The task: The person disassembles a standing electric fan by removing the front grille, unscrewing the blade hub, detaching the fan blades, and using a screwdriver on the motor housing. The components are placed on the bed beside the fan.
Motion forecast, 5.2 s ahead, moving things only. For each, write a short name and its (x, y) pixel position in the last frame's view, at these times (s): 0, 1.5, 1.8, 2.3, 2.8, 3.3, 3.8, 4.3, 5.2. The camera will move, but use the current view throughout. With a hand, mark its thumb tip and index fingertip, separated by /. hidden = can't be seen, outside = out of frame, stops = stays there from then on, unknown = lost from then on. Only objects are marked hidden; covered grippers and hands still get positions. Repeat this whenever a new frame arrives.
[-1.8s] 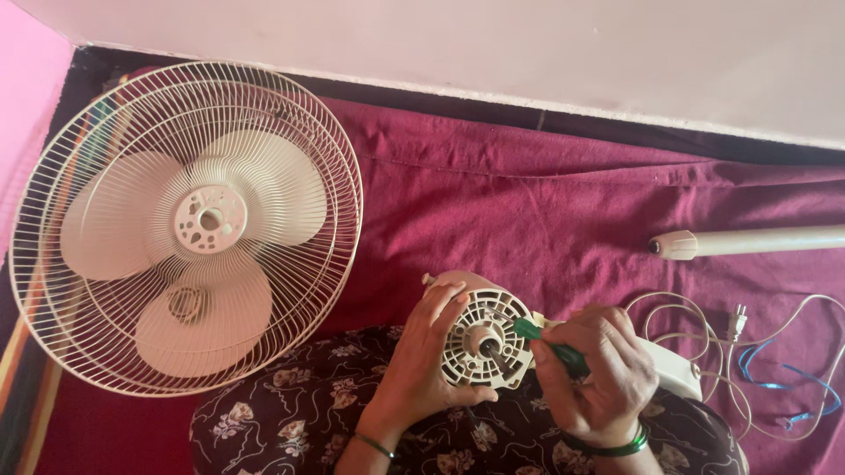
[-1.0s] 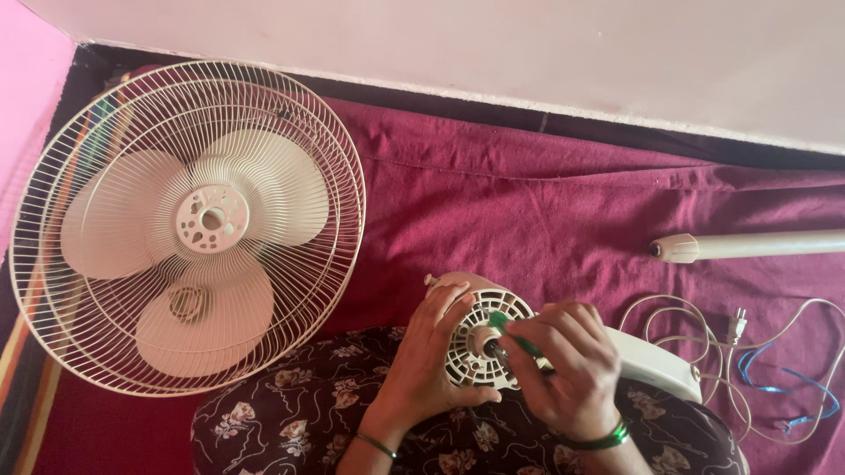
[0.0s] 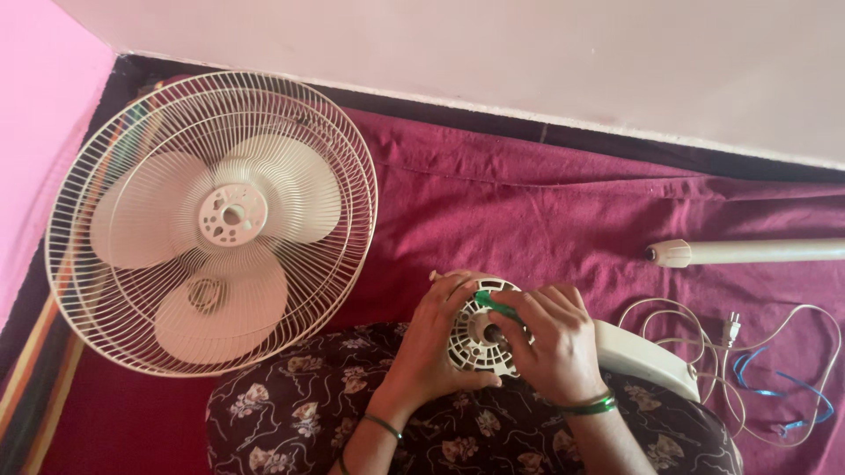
green-handled screwdriver: (494, 305) (481, 339) (462, 333) (447, 339) (490, 357) (530, 383) (569, 332) (517, 346) (477, 397)
cream fan motor housing with control column: (491, 330) (483, 341) (470, 335) (455, 337) (479, 338) (469, 316) stops
left hand: (500, 384)/(475, 282) (503, 386)/(456, 306) (499, 373)/(445, 302) (488, 369)/(433, 305) (497, 376)/(449, 303) (490, 357)/(421, 282) (495, 356)/(429, 275) stops
right hand: (495, 311)/(498, 297) (483, 342)/(487, 330) (462, 331)/(469, 328) (441, 343)/(449, 337) (481, 359)/(489, 346) (535, 385)/(541, 370) (582, 341)/(584, 328) (529, 357)/(527, 337) (500, 409)/(494, 383)

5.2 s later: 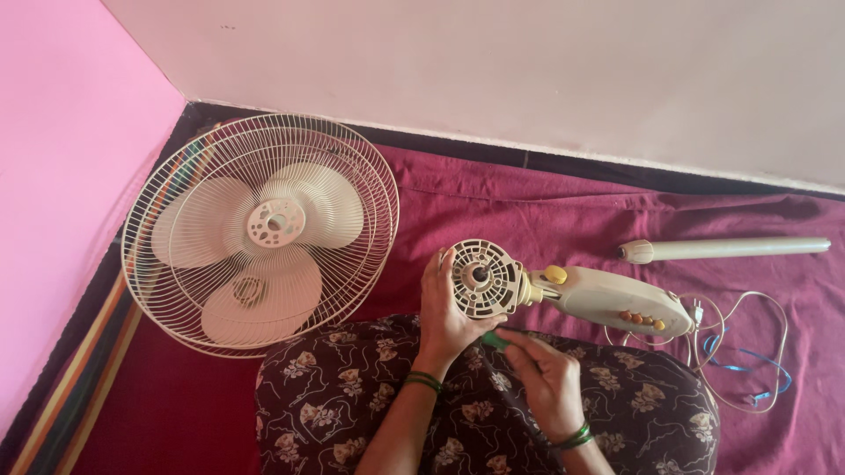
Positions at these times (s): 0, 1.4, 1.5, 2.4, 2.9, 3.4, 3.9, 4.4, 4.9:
green-handled screwdriver: (494, 340) (528, 269) (528, 267) (507, 263) (496, 253) (504, 242) (512, 252) (493, 255) (509, 239)
left hand: (502, 317)/(452, 250) (506, 322)/(476, 265) stops
right hand: (513, 346)/(507, 329) (537, 262)/(537, 255) (536, 262)/(536, 255) (509, 258)/(507, 256) (482, 252)/(488, 248) (495, 233)/(504, 235) (510, 244)/(510, 243) (486, 252)/(490, 250) (504, 228)/(506, 229)

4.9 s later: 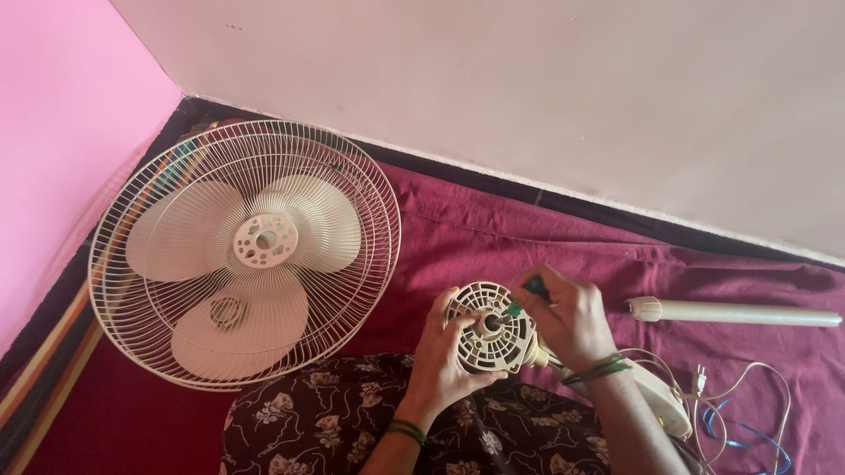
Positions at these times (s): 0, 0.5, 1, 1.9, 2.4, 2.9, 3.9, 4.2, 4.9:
green-handled screwdriver: (523, 298) (537, 319) (555, 325) (532, 317) (522, 322) (573, 330) (531, 353) (519, 350) (574, 332)
cream fan motor housing with control column: (494, 329) (491, 327) (491, 328) (489, 328) (486, 329) (485, 329) (464, 334) (464, 328) (455, 337)
left hand: (505, 378)/(476, 314) (502, 378)/(475, 311) (505, 377)/(472, 313) (503, 378)/(471, 313) (503, 379)/(471, 315) (496, 378)/(468, 311) (494, 368)/(429, 315) (490, 355)/(426, 303) (466, 310)/(412, 290)
right hand: (519, 286)/(520, 285) (555, 311)/(544, 310) (578, 322)/(575, 310) (536, 314)/(535, 306) (527, 315)/(523, 312) (607, 323)/(597, 320) (520, 357)/(519, 331) (516, 361)/(512, 325) (589, 316)/(575, 321)

